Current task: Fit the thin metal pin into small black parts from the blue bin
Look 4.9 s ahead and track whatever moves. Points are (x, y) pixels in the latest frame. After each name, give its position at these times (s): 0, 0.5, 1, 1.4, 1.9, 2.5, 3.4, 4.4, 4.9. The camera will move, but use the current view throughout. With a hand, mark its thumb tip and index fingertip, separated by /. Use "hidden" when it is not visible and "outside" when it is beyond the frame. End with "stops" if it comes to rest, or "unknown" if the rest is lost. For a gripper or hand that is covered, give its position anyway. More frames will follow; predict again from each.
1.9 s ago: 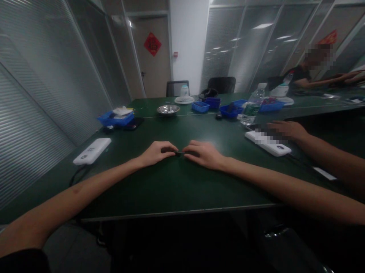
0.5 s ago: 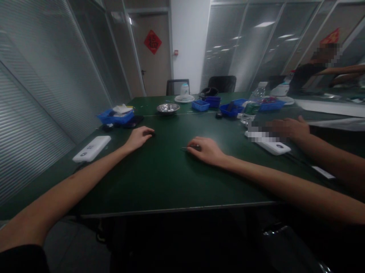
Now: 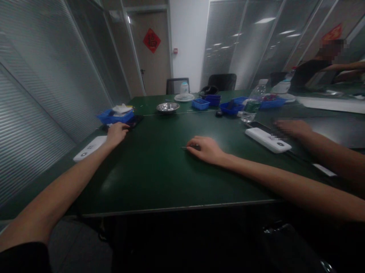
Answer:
thin metal pin: (185, 148) (184, 148) (182, 152) (182, 150) (181, 150) (180, 154) (185, 144) (184, 146) (182, 149)
small black part: (128, 129) (134, 131) (175, 152) (176, 153) (179, 153) (179, 155) (172, 149) (135, 131) (176, 151)
left hand: (128, 130)/(130, 128) (137, 132)/(138, 127) (174, 154)/(177, 148) (174, 154)/(178, 148) (176, 156)/(181, 149) (177, 157)/(177, 154) (173, 150)/(173, 148) (138, 132)/(138, 130) (174, 153)/(177, 149)
right hand: (189, 149)/(188, 148) (188, 150)/(188, 148) (187, 154)/(184, 152) (188, 153)/(185, 151) (186, 152)/(183, 150) (186, 157)/(182, 154) (189, 147)/(188, 146) (189, 149)/(188, 147) (187, 153)/(185, 150)

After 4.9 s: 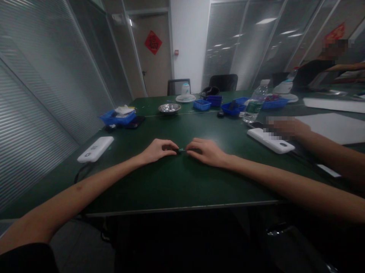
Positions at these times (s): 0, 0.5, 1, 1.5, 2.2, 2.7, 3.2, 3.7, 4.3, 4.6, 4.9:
thin metal pin: (184, 149) (184, 151) (184, 152) (184, 151) (184, 152) (183, 152) (183, 152) (183, 152) (187, 143) stops
small black part: (178, 152) (179, 152) (179, 153) (172, 145) (134, 131) (130, 131) (166, 141) (177, 152) (177, 152) (181, 157) (178, 152)
left hand: (177, 154)/(179, 149) (177, 155)/(184, 147) (177, 155)/(185, 148) (173, 147)/(176, 143) (134, 130)/(136, 128) (131, 131)/(130, 130) (163, 143)/(165, 140) (174, 152)/(177, 150) (175, 153)/(178, 148) (177, 156)/(183, 155) (175, 151)/(180, 149)
right hand: (189, 154)/(187, 151) (189, 155)/(186, 152) (190, 155)/(186, 152) (189, 155)/(186, 152) (189, 155)/(187, 152) (189, 155)/(187, 152) (189, 155)/(187, 151) (190, 155)/(187, 152) (191, 147)/(190, 145) stops

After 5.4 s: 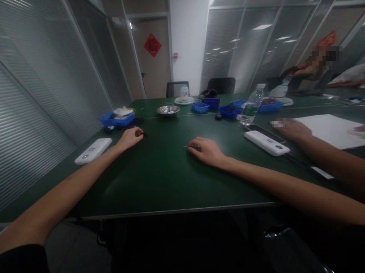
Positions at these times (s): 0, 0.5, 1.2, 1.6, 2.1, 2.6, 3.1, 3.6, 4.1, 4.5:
thin metal pin: (186, 147) (186, 147) (186, 148) (186, 148) (185, 149) (186, 149) (184, 150) (183, 154) (182, 155) (187, 145)
small black part: (144, 135) (134, 133) (133, 133) (134, 133) (134, 134) (135, 133) (162, 144) (177, 155) stops
left hand: (144, 136)/(144, 134) (133, 134)/(132, 132) (132, 136)/(134, 131) (132, 136)/(134, 132) (132, 133)/(135, 132) (133, 134)/(136, 131) (158, 145)/(161, 143) (175, 156)/(177, 154) stops
right hand: (190, 150)/(190, 148) (190, 150)/(190, 149) (190, 150)/(189, 149) (190, 151)/(189, 149) (190, 151)/(189, 150) (190, 151)/(189, 150) (188, 153)/(186, 151) (189, 156)/(186, 154) (187, 158)/(183, 155) (191, 148)/(190, 147)

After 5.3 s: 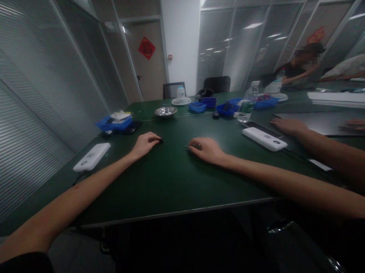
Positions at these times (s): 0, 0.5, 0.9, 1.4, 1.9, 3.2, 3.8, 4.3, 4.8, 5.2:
thin metal pin: (187, 146) (187, 147) (184, 149) (182, 152) (181, 154) (184, 148) stops
small black part: (160, 141) (138, 135) (170, 147) (176, 154) (178, 154) (163, 144) (132, 138) stops
left hand: (159, 142)/(161, 140) (137, 137)/(138, 134) (166, 148)/(171, 143) (173, 154)/(178, 151) (175, 155)/(179, 153) (159, 147)/(165, 143) (127, 139)/(131, 134) (129, 137)/(127, 136) (131, 134)/(132, 133) (131, 144)/(130, 143)
right hand: (191, 149)/(190, 147) (191, 149)/(190, 148) (188, 152)/(187, 149) (188, 155)/(185, 152) (187, 157)/(183, 154) (189, 151)/(187, 149) stops

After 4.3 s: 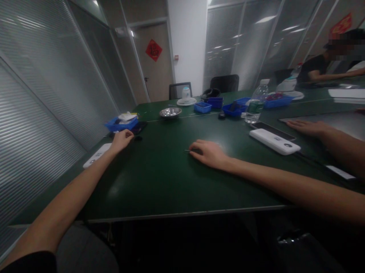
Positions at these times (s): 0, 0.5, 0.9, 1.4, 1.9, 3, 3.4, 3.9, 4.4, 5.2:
left hand: (134, 137)/(133, 136) (137, 135)/(138, 134) (137, 144)/(136, 143) (135, 137)/(136, 134) (136, 135)/(136, 134) (139, 136)/(138, 134) (138, 134)/(137, 131) (138, 135)/(137, 133) (138, 136)/(137, 135) (139, 138)/(138, 136)

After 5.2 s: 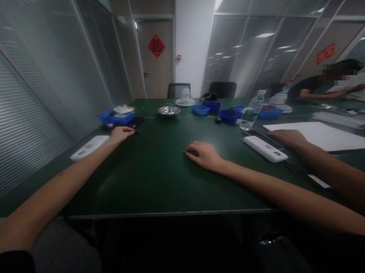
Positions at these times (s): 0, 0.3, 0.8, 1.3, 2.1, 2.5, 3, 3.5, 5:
small black part: (135, 133) (135, 133) (135, 133) (139, 134) (177, 156) (177, 156) (178, 157) (177, 157) (141, 133)
left hand: (135, 133)/(134, 131) (135, 132)/(134, 132) (134, 132)/(135, 132) (140, 135)/(142, 134) (175, 157)/(177, 155) (175, 157)/(177, 156) (176, 158)/(177, 156) (176, 157)/(179, 156) (140, 134)/(143, 132)

